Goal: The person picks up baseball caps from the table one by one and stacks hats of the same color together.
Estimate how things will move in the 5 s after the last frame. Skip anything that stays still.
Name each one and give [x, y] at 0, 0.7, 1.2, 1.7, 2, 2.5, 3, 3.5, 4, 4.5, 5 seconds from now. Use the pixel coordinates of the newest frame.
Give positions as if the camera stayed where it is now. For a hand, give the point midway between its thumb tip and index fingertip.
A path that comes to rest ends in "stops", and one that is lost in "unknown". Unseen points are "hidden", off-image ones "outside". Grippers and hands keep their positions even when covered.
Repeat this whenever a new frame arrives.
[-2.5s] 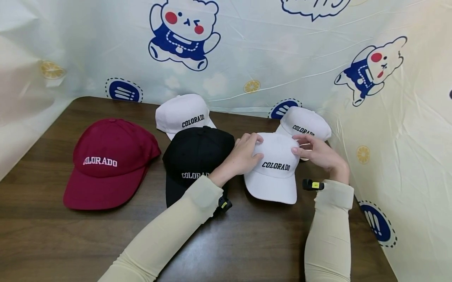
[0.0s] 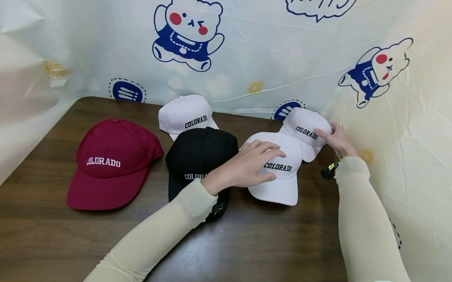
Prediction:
white Colorado baseball cap: [307, 133] [311, 131] [329, 116] [329, 110] [317, 124] [291, 157] [289, 167] [285, 174] [281, 172] [278, 171] [277, 171]
left hand: [274, 166] [270, 165] [267, 159] [262, 144] [258, 135] [256, 128] [262, 138] [259, 138] [259, 139] [257, 144] [258, 151]
right hand: [314, 127] [323, 123] [343, 106] [356, 101] [343, 115] [318, 143] [314, 150] [309, 153] [304, 150] [299, 149] [296, 149]

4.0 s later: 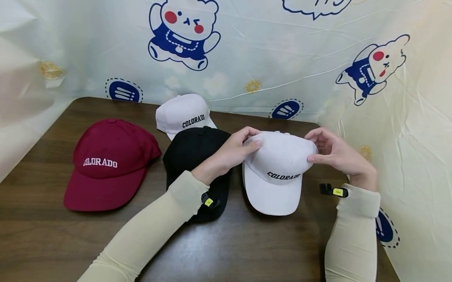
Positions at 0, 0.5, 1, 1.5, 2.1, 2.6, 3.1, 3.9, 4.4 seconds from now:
white Colorado baseball cap: [278, 171] [275, 170] [275, 170] [274, 167] [274, 165] stops
left hand: [256, 138] [254, 143] [255, 150] [257, 152] [258, 152] [259, 153] [260, 154] [214, 103] [169, 93]
right hand: [302, 148] [296, 148] [293, 147] [292, 145] [289, 144] [287, 144] [288, 142] [290, 132] [264, 125]

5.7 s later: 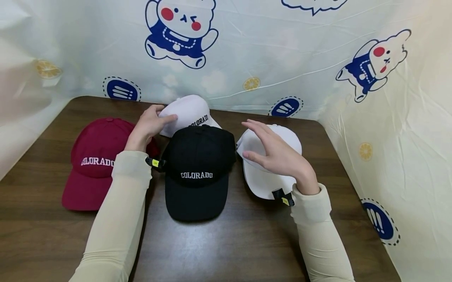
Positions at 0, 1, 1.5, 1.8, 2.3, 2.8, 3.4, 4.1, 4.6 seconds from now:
white Colorado baseball cap: [188, 114] [186, 102] [183, 86] [185, 78] [223, 107] [249, 145] [261, 167] [275, 169] [279, 169]
left hand: [163, 110] [165, 96] [158, 80] [158, 73] [192, 92] [220, 119] [239, 137] [255, 139] [257, 144]
right hand: [237, 139] [241, 138] [249, 135] [255, 129] [271, 123] [276, 122] [280, 139] [295, 147] [301, 148]

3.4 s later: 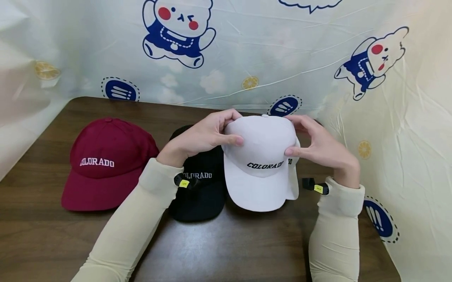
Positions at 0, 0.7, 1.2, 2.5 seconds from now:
white Colorado baseball cap: [259, 161] [274, 164] [278, 164] [274, 162]
left hand: [238, 133] [254, 136] [256, 141] [259, 153]
right hand: [279, 136] [294, 144] [300, 145] [290, 143]

